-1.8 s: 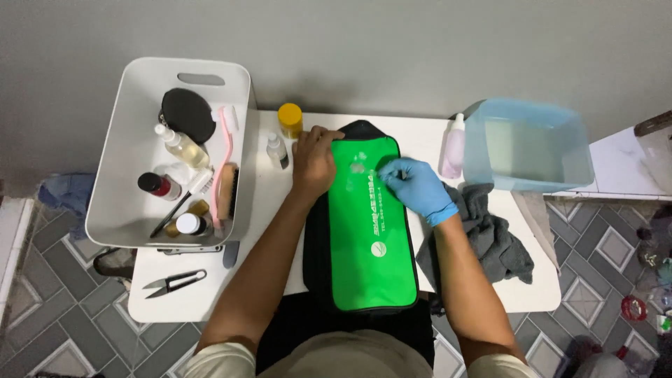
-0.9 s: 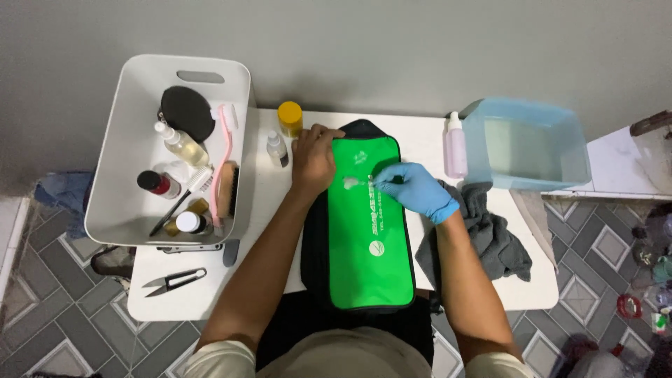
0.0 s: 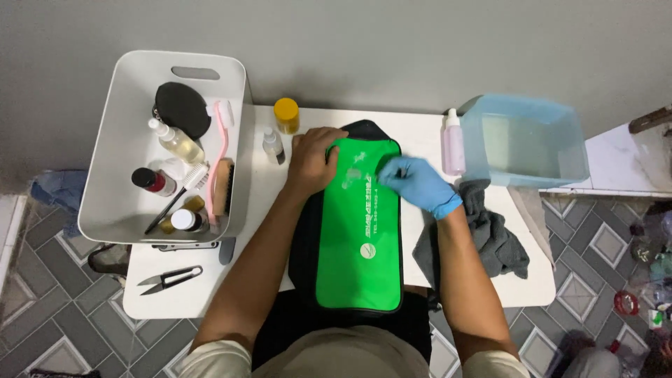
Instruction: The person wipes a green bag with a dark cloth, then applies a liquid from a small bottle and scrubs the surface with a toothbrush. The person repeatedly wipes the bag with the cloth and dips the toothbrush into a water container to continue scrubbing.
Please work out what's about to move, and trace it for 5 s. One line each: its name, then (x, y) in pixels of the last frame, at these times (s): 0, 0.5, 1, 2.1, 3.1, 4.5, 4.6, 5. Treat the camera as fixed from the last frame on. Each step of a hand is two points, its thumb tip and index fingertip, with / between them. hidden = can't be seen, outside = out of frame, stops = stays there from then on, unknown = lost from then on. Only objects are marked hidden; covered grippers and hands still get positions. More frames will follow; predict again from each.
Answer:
clear-handled toothbrush: (374, 176) (374, 177) (373, 180) (381, 159) (381, 161) (358, 154) (354, 162) (353, 168)
left hand: (335, 147)/(349, 135) (327, 141)/(345, 133) (323, 140)/(340, 133) (323, 138)/(340, 132) (324, 141)/(341, 133) (315, 146)/(336, 128) stops
right hand: (380, 182)/(377, 178) (382, 183)/(376, 179) (377, 184)/(371, 179) (382, 163)/(381, 161) (383, 167)/(380, 161) (360, 160)/(355, 157) (356, 167)/(352, 165) (357, 170)/(355, 166)

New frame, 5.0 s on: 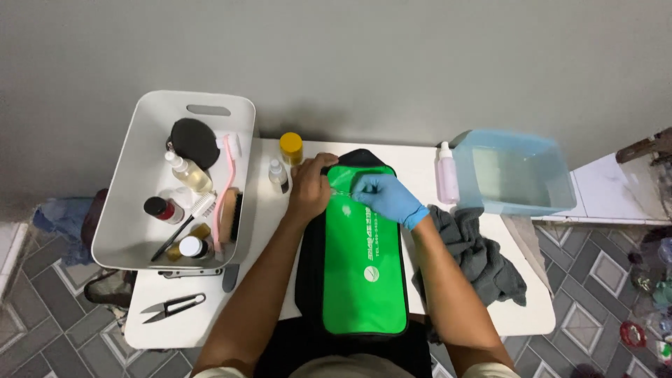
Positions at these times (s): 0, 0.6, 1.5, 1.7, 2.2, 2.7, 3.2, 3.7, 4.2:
clear-handled toothbrush: (353, 196) (391, 182) (412, 181) (406, 184) (399, 181) (382, 180) (382, 183) (386, 186) (395, 190)
right hand: (357, 198)/(355, 194) (391, 192)/(389, 190) (413, 185)/(413, 183) (408, 196)/(405, 195) (406, 187)/(404, 183) (383, 182)/(384, 181) (387, 189)/(386, 187) (387, 189)/(386, 188) (397, 194)/(397, 193)

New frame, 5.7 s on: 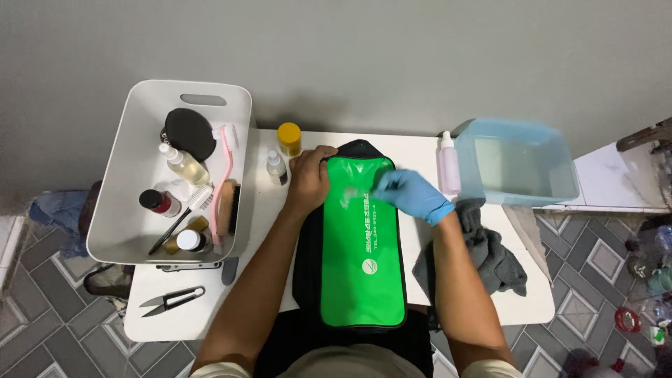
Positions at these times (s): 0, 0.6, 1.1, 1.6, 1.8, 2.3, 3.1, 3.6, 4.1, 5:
clear-handled toothbrush: (372, 195) (358, 185) (375, 185) (388, 181) (382, 180) (404, 183) (408, 207) (416, 181) (373, 173) (383, 186)
right hand: (379, 195)/(376, 193) (363, 190)/(362, 187) (381, 191)/(380, 189) (388, 187)/(389, 184) (388, 184)/(388, 183) (411, 186)/(411, 185) (410, 209)/(411, 203) (422, 185)/(421, 183) (377, 177)/(378, 173) (385, 190)/(384, 185)

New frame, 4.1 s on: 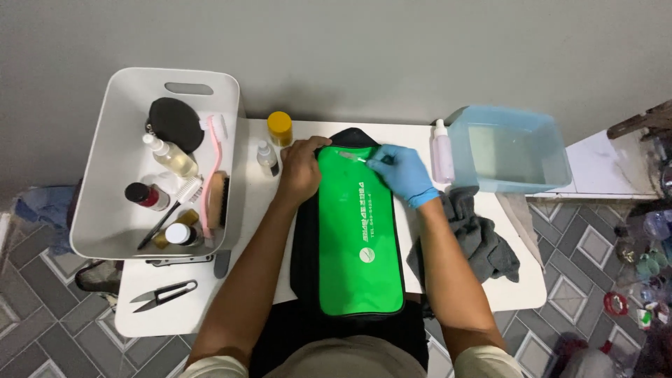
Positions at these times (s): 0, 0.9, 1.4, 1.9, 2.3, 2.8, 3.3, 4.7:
clear-handled toothbrush: (366, 162) (377, 175) (365, 187) (376, 199) stops
pale pink spray bottle: (441, 153) (441, 153) (441, 153) (440, 147) (423, 152) (423, 160) (413, 183) (430, 138)
right hand: (371, 166)/(372, 162) (379, 179)/(378, 174) (367, 186)/(367, 181) (416, 152)/(433, 122) (415, 143)/(423, 125) (422, 140)/(405, 128) (388, 146)/(393, 165) (430, 121)/(431, 115)

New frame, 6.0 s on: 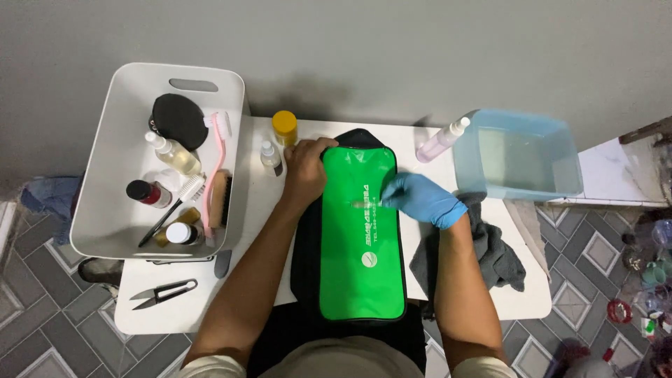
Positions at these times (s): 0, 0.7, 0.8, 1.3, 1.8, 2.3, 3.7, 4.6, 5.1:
clear-handled toothbrush: (382, 205) (389, 185) (386, 191) (390, 189) (406, 171) (411, 180) (405, 164) (378, 165) (360, 192)
right hand: (385, 203)/(381, 197) (395, 188)/(389, 183) (391, 193)/(383, 189) (397, 193)/(390, 188) (411, 179)/(409, 174) (421, 185)/(419, 184) (402, 172)/(403, 166) (382, 173)/(378, 168) (364, 195)/(359, 192)

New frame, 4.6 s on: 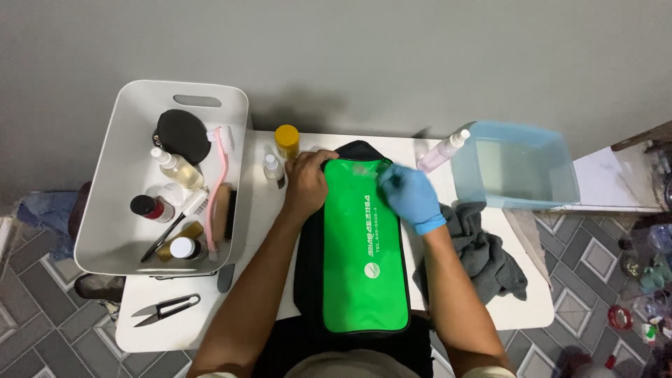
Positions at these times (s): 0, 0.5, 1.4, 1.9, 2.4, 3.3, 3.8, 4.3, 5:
clear-handled toothbrush: (379, 176) (361, 203) (361, 179) (357, 182) (357, 177) (384, 181) (394, 187) (403, 189) (340, 157)
left hand: (315, 171)/(336, 155) (317, 169)/(336, 153) (317, 168)/(336, 153) (318, 169)/(338, 152) (327, 157)/(337, 153) (323, 167)/(336, 154) (323, 166)/(336, 155) (323, 166)/(336, 154) (342, 169)/(347, 173)
right hand: (383, 184)/(379, 180) (365, 206)/(360, 203) (362, 185)/(358, 182) (359, 187)/(354, 184) (358, 181)/(354, 179) (391, 190)/(384, 186) (400, 196)/(394, 192) (409, 196)/(406, 194) (345, 184)/(337, 169)

